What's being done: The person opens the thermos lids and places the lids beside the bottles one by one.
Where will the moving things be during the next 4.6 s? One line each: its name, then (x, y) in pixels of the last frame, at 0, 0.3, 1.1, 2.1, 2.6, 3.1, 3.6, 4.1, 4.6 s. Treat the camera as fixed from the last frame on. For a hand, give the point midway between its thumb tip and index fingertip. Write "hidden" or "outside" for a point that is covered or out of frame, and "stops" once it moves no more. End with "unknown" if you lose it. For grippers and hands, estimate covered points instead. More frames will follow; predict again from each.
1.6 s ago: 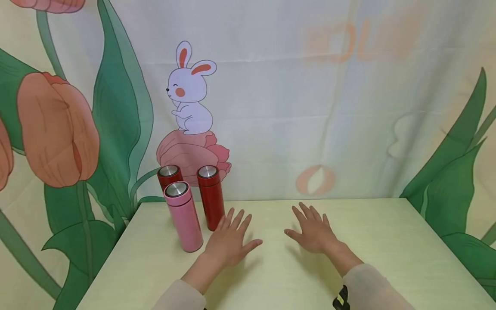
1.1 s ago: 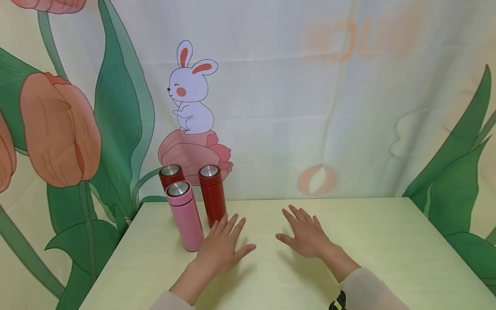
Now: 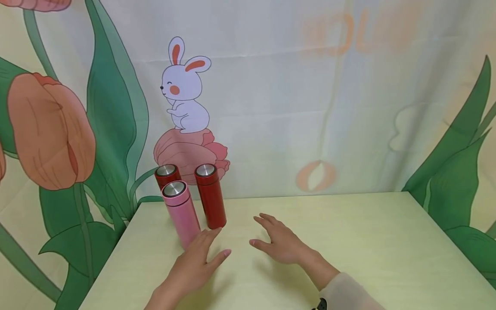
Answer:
left hand: (224, 229) (215, 227) (193, 221) (178, 220) (178, 216) (181, 213) (185, 212) stops
right hand: (247, 220) (240, 221) (225, 219) (207, 221) (202, 219) stops

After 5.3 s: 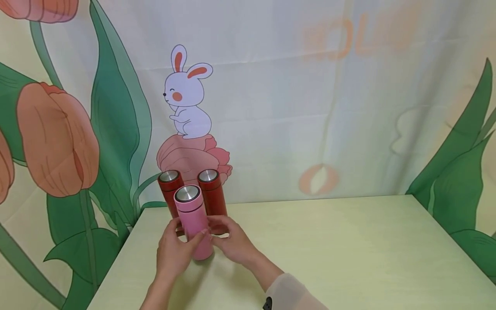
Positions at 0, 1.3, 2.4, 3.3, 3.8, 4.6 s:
pink thermos bottle: (196, 227) (214, 227) (232, 225) (250, 220) (259, 218) (269, 213)
pink thermos lid with silver top: (188, 196) (209, 196) (228, 196) (247, 192) (256, 189) (267, 184)
left hand: (196, 215) (213, 215) (229, 213) (246, 210) (253, 207) (262, 202)
right hand: (207, 218) (222, 217) (237, 216) (253, 213) (260, 211) (268, 206)

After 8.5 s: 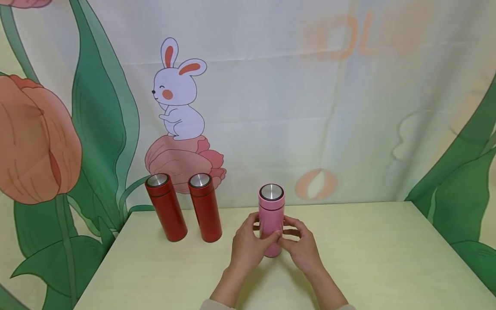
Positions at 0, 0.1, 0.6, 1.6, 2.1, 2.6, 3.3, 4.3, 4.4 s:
right hand: (269, 218) (269, 219) (269, 220) (269, 220) (269, 220) (271, 222) (272, 222) (270, 198) (268, 196)

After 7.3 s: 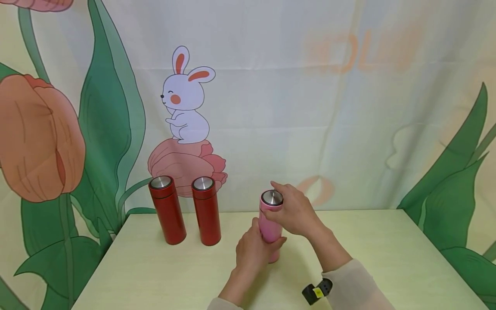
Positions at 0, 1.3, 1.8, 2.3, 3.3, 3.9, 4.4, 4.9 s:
right hand: (261, 192) (261, 194) (261, 194) (258, 193) (259, 202) stops

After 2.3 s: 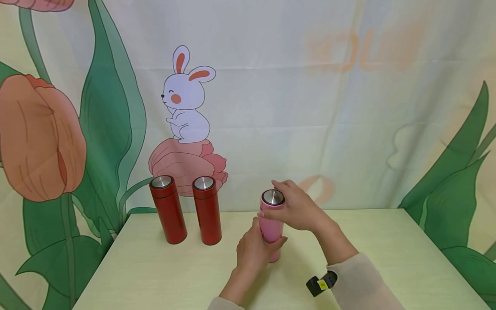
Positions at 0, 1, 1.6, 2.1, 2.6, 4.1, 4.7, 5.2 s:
right hand: (259, 192) (260, 201) (261, 201) (262, 202) (261, 201) (262, 194) stops

